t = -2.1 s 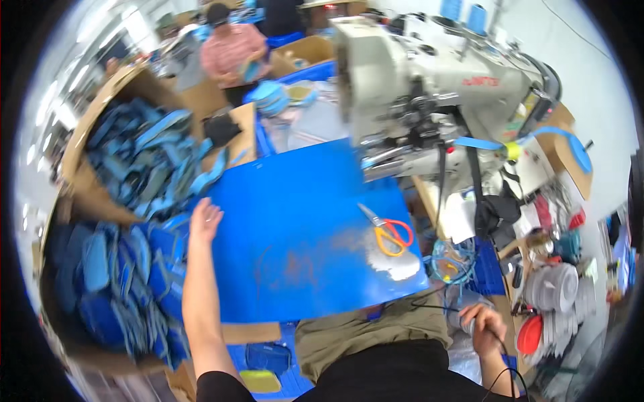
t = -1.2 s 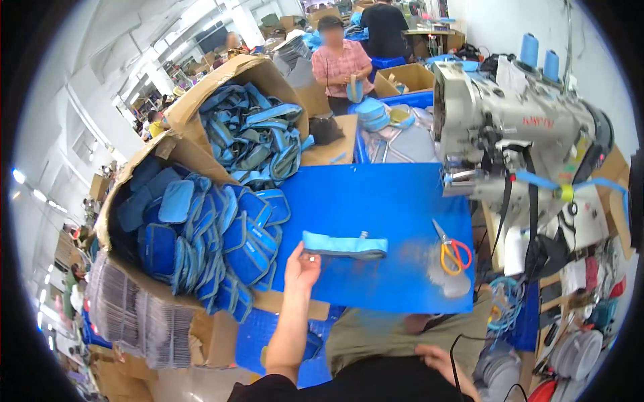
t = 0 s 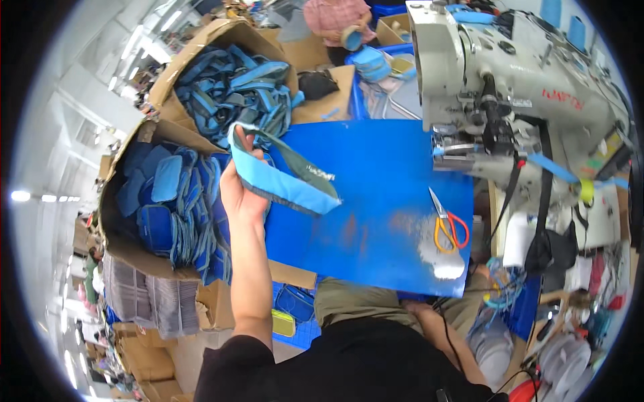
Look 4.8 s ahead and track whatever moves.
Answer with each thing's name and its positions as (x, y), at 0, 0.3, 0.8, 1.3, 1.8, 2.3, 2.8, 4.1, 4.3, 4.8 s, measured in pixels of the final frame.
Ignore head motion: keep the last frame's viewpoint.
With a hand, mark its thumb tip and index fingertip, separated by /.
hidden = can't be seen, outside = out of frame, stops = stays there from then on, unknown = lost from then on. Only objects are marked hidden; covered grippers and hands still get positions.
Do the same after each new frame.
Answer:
light blue and grey zippered fabric loop: (284, 176) (275, 215) (334, 232) (445, 305) (413, 278) (427, 268) (357, 222) (369, 214) (372, 213) (398, 239)
left hand: (239, 153)/(246, 128) (262, 197)/(246, 152) (324, 214)/(280, 140) (368, 230)/(383, 213) (382, 242)/(389, 226) (391, 222)/(397, 195) (309, 182)/(312, 165) (324, 163)/(315, 138) (321, 160)/(320, 140) (379, 219)/(397, 221)
right hand: (402, 311)/(402, 310) (375, 309)/(376, 299) (348, 249)/(354, 244) (444, 374)/(463, 350) (470, 344)/(474, 336) (409, 304)/(423, 254) (374, 275)/(390, 270) (405, 286)/(414, 282) (405, 284)/(414, 280) (386, 247)/(397, 252)

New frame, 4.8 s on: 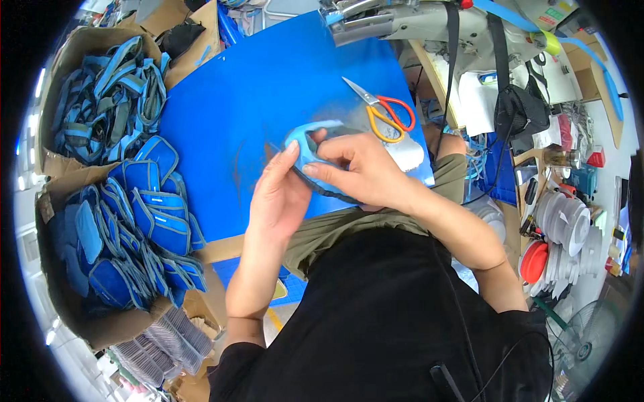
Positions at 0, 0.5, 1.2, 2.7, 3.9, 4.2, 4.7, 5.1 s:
light blue and grey zippered fabric loop: (320, 159) (310, 131) (283, 138) (327, 181) (336, 121) stops
stack of light blue fabric panels: hidden hidden hidden (137, 269) (156, 221) (164, 200) (182, 180) (191, 182)
blue mesh panel with light blue backing: hidden hidden hidden hidden hidden hidden (213, 176) (229, 192)
left hand: (286, 143)/(313, 132) (285, 128)/(287, 102) (286, 139)/(269, 116) (137, 302)/(156, 280) (171, 233)/(164, 237) (208, 222)/(192, 228) (182, 258)/(188, 248) (270, 256)/(249, 258)
right hand: (313, 172)/(331, 172) (322, 156)/(339, 152) (316, 153)/(323, 153) (344, 183)/(349, 185) (236, 164)/(208, 128) (192, 226)/(164, 197) (221, 195)/(206, 159) (241, 233)/(206, 215)

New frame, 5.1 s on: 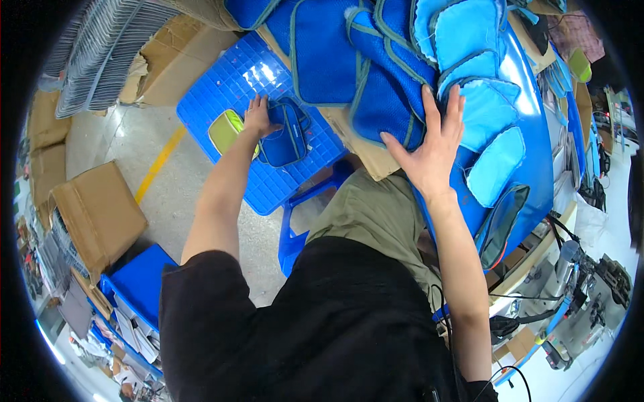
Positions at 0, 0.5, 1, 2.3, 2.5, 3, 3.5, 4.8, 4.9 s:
stack of light blue fabric panels: (468, 60) (468, 60) (468, 60) (459, 13) (464, 16) outside stops
dark blue grey-trimmed pocket panels: (284, 133) (286, 136) (256, 92) (459, 106) (457, 116) (450, 109) (424, 106) stops
blue mesh panel with light blue backing: (495, 166) (508, 161) (539, 182) (485, 75) (491, 95) (484, 84) stops
left hand: (278, 125)/(263, 97) (277, 127)/(268, 101) (218, 99)/(210, 77) (418, 111)/(436, 67) (422, 120)/(440, 76) (469, 83)/(484, 49) unknown
right hand: (391, 135)/(428, 87) (455, 168)/(495, 150) (546, 214)/(547, 201) (438, 113)/(485, 92) (459, 133)/(503, 117) (456, 123)/(492, 97) (448, 125)/(486, 102) stops

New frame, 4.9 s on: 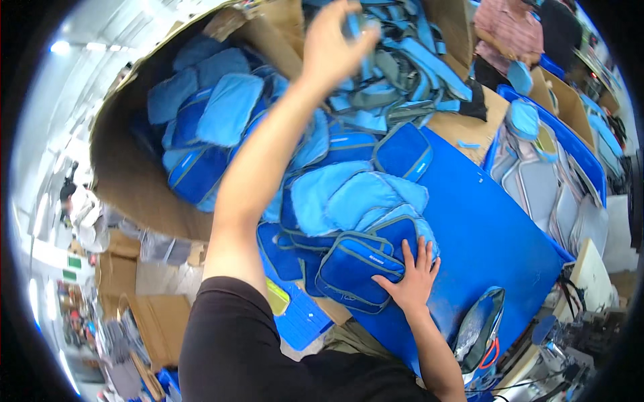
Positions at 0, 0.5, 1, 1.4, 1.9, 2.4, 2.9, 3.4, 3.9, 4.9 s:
small bunch of light blue fabric panels: (229, 109) (229, 109) (229, 109) (226, 149) (261, 218) (261, 183) (269, 182) (266, 190) stops
light blue rounded fabric panel: hidden hidden hidden hidden (186, 154) (193, 184) (178, 201) (178, 223) stops
cardboard box of blue fabric panels: (191, 126) (191, 126) (191, 126) (191, 126) (191, 126) (191, 126) (191, 126) (191, 126) (191, 126) (202, 164)
left hand: (364, 29)/(362, 20) (274, 194)/(247, 173) (257, 184)/(248, 170) (258, 200)/(247, 182) (279, 205)/(269, 192) (263, 202)/(259, 190) (245, 212)/(248, 202) (240, 235)/(245, 227) (186, 215)/(150, 221) (265, 235)/(260, 233)
right hand: (376, 278)/(407, 242) (369, 269)/(391, 232) (348, 243)/(368, 206) (345, 239)/(363, 201) (360, 233)/(376, 196) (367, 239)/(389, 204) (284, 265)/(264, 238) (294, 248)/(283, 221) (284, 268)/(259, 247) (320, 263)/(317, 242)

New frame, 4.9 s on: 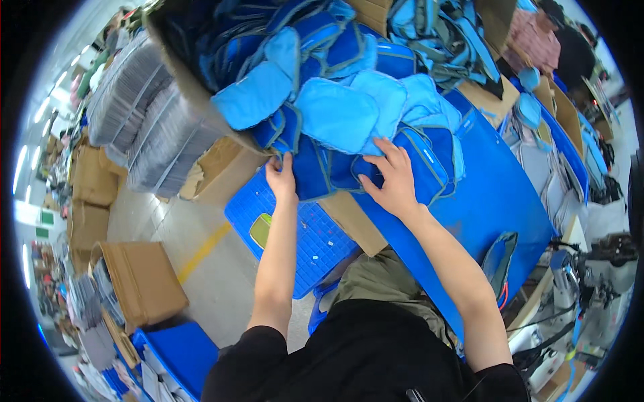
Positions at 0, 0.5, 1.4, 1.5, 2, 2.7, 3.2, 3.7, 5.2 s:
stack of light blue fabric panels: (428, 104) (428, 104) (428, 104) (428, 104) (428, 104) (457, 122) (441, 118) stops
small bunch of light blue fabric panels: (344, 113) (356, 128) (451, 142) (449, 140) (450, 183) stops
light blue rounded fabric panel: (252, 95) (252, 95) (252, 95) (252, 95) (300, 156) (397, 157) (396, 156) (327, 94) hidden
blue pocket panel with white logo: (457, 116) (457, 116) (457, 116) (457, 116) (457, 116) (457, 116) (458, 99) (489, 82) hidden
bunch of blue and grey zipper loops: (441, 42) (441, 42) (441, 42) (441, 42) (441, 42) (441, 42) (441, 42) hidden (397, 27)
cardboard box of blue fabric panels: (257, 55) (259, 32) (240, 27) stops
left hand: (290, 155)/(279, 156) (297, 123)/(296, 125) (341, 180)/(338, 180) (336, 187)/(332, 188) (280, 181)/(290, 178) (349, 182)/(322, 168) (327, 190)/(321, 194) (281, 105)/(269, 99) (396, 29)/(390, 16)
right hand: (365, 180)/(369, 156) (370, 154)/(420, 135) (460, 153)/(479, 138) (455, 154)/(475, 139) (343, 225)/(343, 194) (439, 135)/(459, 130) (455, 113)/(467, 118) (494, 92)/(506, 89) (403, 187)/(416, 152)

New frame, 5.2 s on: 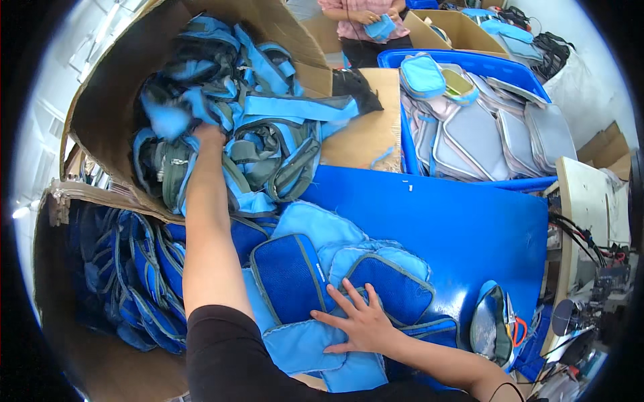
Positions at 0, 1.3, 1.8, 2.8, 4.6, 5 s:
light blue and grey zippered fabric loop: (492, 324) (492, 324) (492, 324) (486, 317) (467, 397) (474, 391)
bunch of blue and grey zipper loops: (236, 126) (268, 141) (263, 156) (300, 202) stops
left hand: (234, 133)/(221, 122) (271, 107)/(258, 88) (279, 122)/(277, 121) (373, 390)/(388, 369) outside/(494, 368) outside/(495, 359)
right hand: (331, 347)/(319, 309) (330, 345)/(322, 307) (331, 341)/(324, 305) (483, 336)/(499, 320) outside outside/(490, 400)

